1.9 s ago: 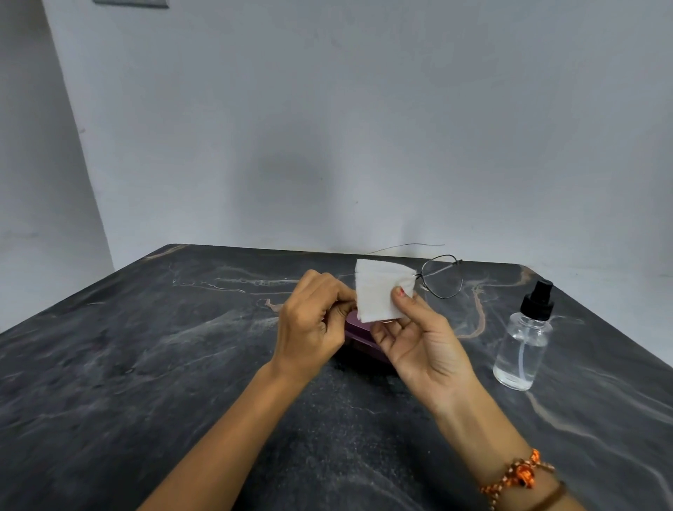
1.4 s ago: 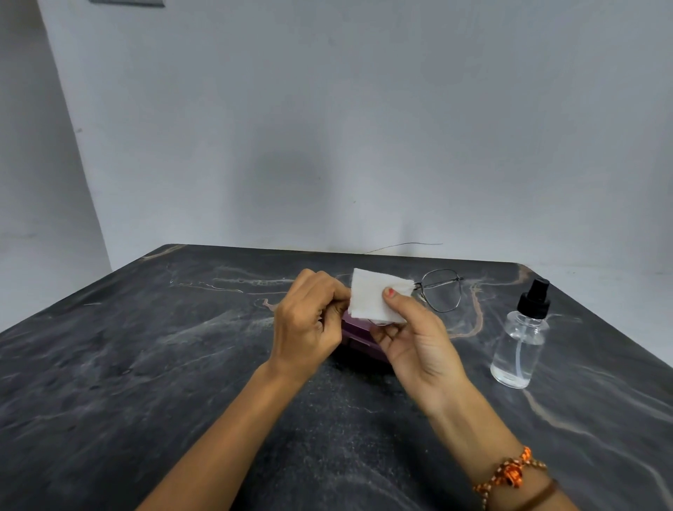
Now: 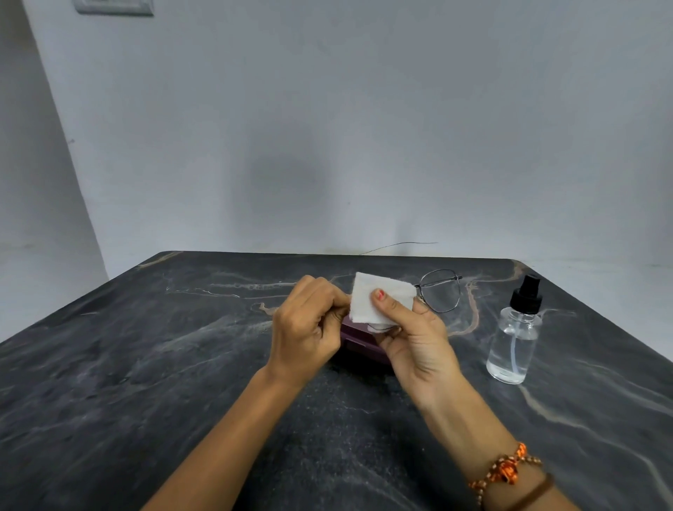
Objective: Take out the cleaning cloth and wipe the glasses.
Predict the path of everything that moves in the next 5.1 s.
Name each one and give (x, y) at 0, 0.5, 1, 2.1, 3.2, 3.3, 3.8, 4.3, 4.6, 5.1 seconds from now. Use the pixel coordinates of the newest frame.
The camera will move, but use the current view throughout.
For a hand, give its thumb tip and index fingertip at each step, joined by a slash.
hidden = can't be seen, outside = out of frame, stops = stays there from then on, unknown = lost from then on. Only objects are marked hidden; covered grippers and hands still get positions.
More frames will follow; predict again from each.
metal-framed glasses: (417, 288) (417, 284) (419, 282) (421, 287) (416, 286) (416, 284) (388, 278) (357, 253) (358, 256) (363, 261)
white cleaning cloth: (380, 298) (380, 293) (389, 293) (382, 298) (378, 297) (380, 300) (367, 308) (419, 296) (438, 304) (438, 362)
left hand: (334, 294)/(342, 309) (338, 293)/(341, 308) (351, 296)/(349, 309) (338, 286)/(339, 297) (336, 290)/(340, 305) (337, 290)/(340, 304) (320, 278)/(324, 284) (298, 261)/(297, 260) (299, 265)/(299, 265) (301, 268)/(303, 268)
right hand: (373, 298)/(370, 284) (380, 290)/(361, 285) (382, 286)/(376, 287) (379, 293)/(370, 282) (375, 292)/(356, 284) (375, 291)/(357, 284) (361, 306)/(348, 297) (417, 295)/(411, 304) (441, 307)/(443, 289) (440, 341)/(446, 313)

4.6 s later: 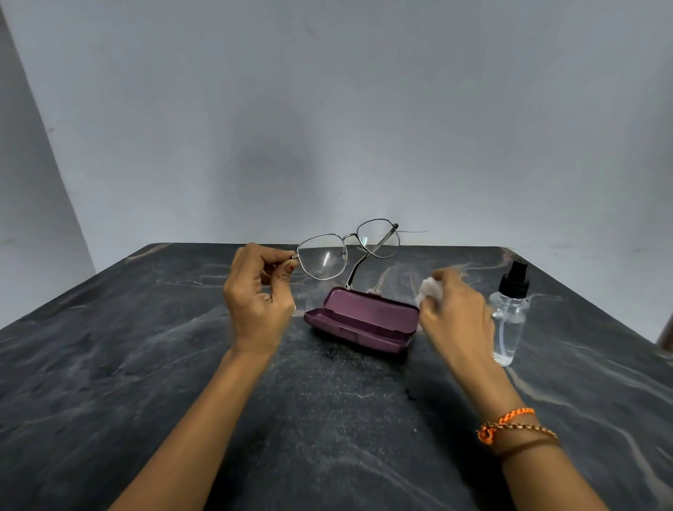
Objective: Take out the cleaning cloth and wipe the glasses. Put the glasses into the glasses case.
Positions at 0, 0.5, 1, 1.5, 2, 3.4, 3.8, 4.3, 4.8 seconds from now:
metal-framed glasses: (350, 243) (355, 249) (358, 252) (367, 253) (380, 266) (353, 267) (348, 270) (339, 273) (300, 303)
white cleaning cloth: (429, 290) (429, 346) (422, 345) (432, 346) stops
left hand: (291, 253)/(291, 253) (293, 257)/(295, 256) (298, 255)/(298, 255) (305, 257)/(307, 258) (316, 263)/(318, 263) (296, 255)/(295, 246) (294, 254)/(291, 242) (288, 258)/(284, 251) (253, 286)/(252, 281)
right hand: (432, 293)/(434, 275) (431, 326)/(437, 299) (444, 333)/(445, 324) (436, 255)/(428, 239) (432, 255)/(423, 254) (405, 273)/(398, 272) (401, 274)/(396, 268) (394, 279)/(388, 273) (359, 300)/(354, 294)

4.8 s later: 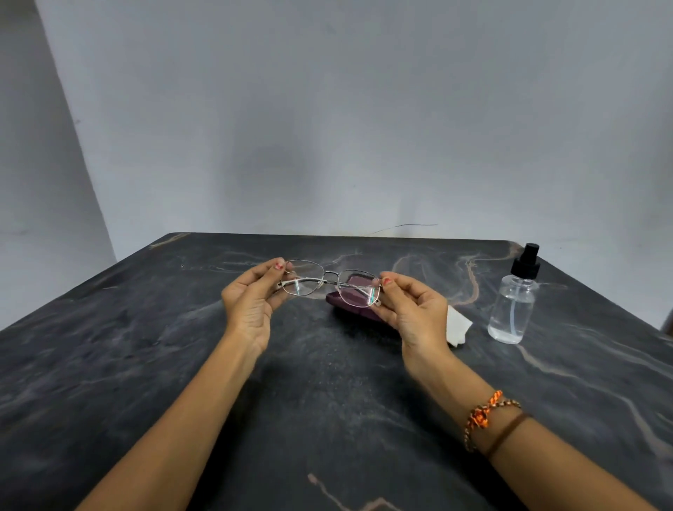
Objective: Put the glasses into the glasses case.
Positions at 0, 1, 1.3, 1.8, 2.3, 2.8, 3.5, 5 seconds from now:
metal-framed glasses: (330, 280) (283, 332) stops
white cleaning cloth: (456, 327) (456, 327) (456, 327) (456, 327) (456, 327) (456, 327) (456, 327) (423, 297)
purple glasses case: (363, 302) (363, 302) (363, 302) (363, 302) (392, 302) (385, 297) (385, 299) (385, 289)
left hand: (284, 267)/(283, 261) (245, 317)/(250, 311) (240, 314)/(249, 308) (241, 295)/(246, 290) (348, 278)/(336, 281) (348, 291)/(331, 303) (356, 285)/(344, 287) (407, 301)/(413, 300)
right hand: (382, 280)/(378, 274) (333, 321)/(325, 322) (331, 317)/(325, 320) (354, 299)/(350, 295) (413, 309)/(431, 314) (401, 319)/(418, 302) (421, 307)/(443, 285) (429, 286)/(433, 282)

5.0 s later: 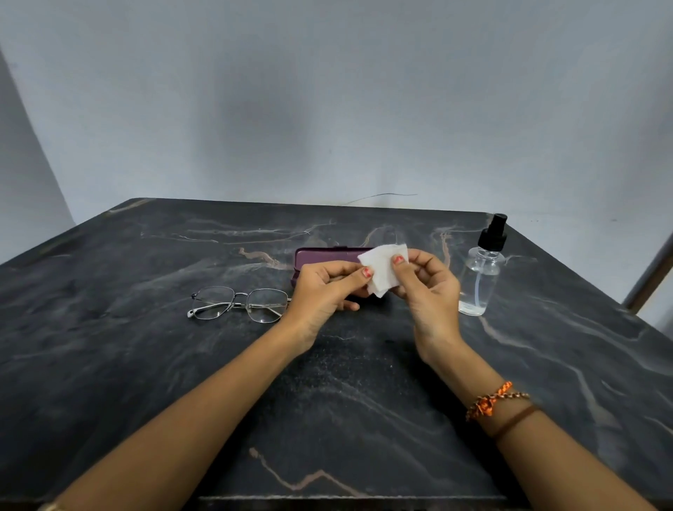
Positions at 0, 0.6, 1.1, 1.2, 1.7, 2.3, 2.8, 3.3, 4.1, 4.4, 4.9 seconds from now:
white cleaning cloth: (383, 268) (370, 267) (370, 270) (373, 267) (372, 262) (350, 260) (341, 265) (341, 276) (340, 284) stops
left hand: (369, 272)/(375, 271) (372, 268)/(370, 272) (367, 264)/(365, 247) (362, 260)/(358, 237) (332, 256)/(327, 237) (308, 251)/(315, 232) (302, 255)/(309, 244) (301, 268)/(308, 259) (301, 277)/(312, 263) (298, 274)/(309, 267) (301, 276)/(323, 267)
right hand: (392, 257)/(396, 252) (373, 264)/(373, 264) (379, 262)/(374, 263) (389, 258)/(381, 260) (422, 250)/(413, 252) (387, 257)/(396, 251) (376, 252)/(385, 255) (372, 267)/(383, 268) (371, 278)/(378, 277) (373, 275)/(379, 275) (377, 277)/(377, 276)

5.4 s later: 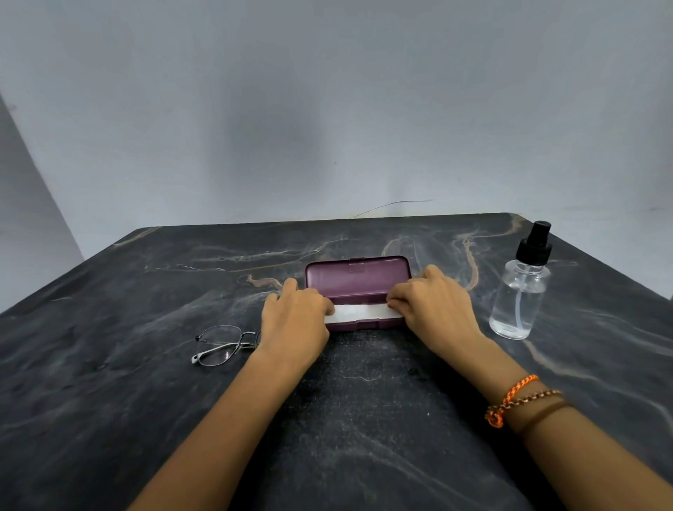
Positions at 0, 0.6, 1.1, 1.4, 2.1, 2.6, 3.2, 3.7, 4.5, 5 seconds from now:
metal-framed glasses: (245, 341) (245, 341) (245, 341) (245, 341) (245, 341) (245, 341) (245, 341) (245, 341) (255, 338) (344, 283)
left hand: (315, 305)/(335, 292) (313, 307)/(332, 298) (317, 309)/(338, 300) (317, 311)/(334, 303) (313, 309)/(335, 296) (315, 301)/(328, 285) (307, 276)/(317, 266) (198, 306)/(191, 336) (199, 301)/(206, 333) (289, 274)/(296, 287)
right hand: (386, 289)/(383, 286) (396, 302)/(397, 293) (396, 302)/(386, 299) (391, 303)/(387, 299) (395, 307)/(391, 300) (402, 292)/(406, 287) (396, 285)/(393, 274) (317, 321)/(311, 321) (315, 335)/(306, 334) (403, 270)/(394, 267)

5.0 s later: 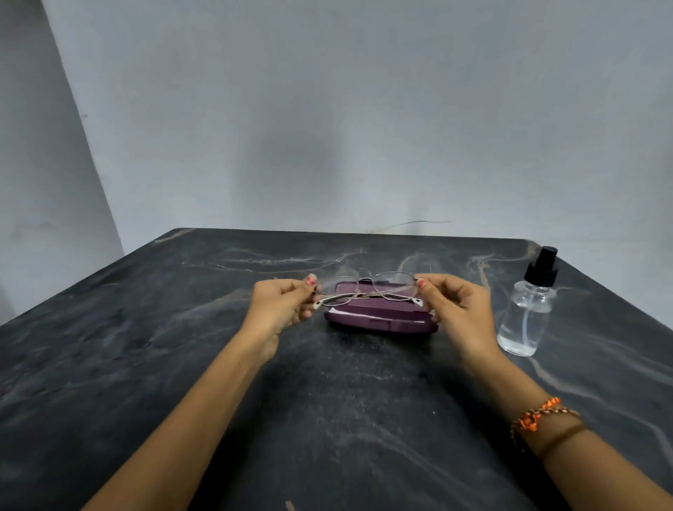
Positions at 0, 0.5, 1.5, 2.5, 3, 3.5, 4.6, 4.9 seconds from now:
metal-framed glasses: (365, 289) (378, 291) (380, 310) (379, 313) (377, 317) (377, 317) hidden hidden
left hand: (315, 277)/(321, 290) (330, 278)/(336, 283) (340, 294)/(339, 298) (346, 305)/(341, 299) (343, 327)/(332, 278) (346, 331)/(330, 279) (356, 333)/(357, 292) (351, 328)/(353, 292)
right hand: (419, 282)/(410, 279) (426, 287)/(419, 285) (427, 308)/(421, 310) (426, 309)/(421, 315) (420, 305)/(432, 291) (402, 346)/(432, 266) (409, 333)/(406, 299) (408, 331)/(407, 299)

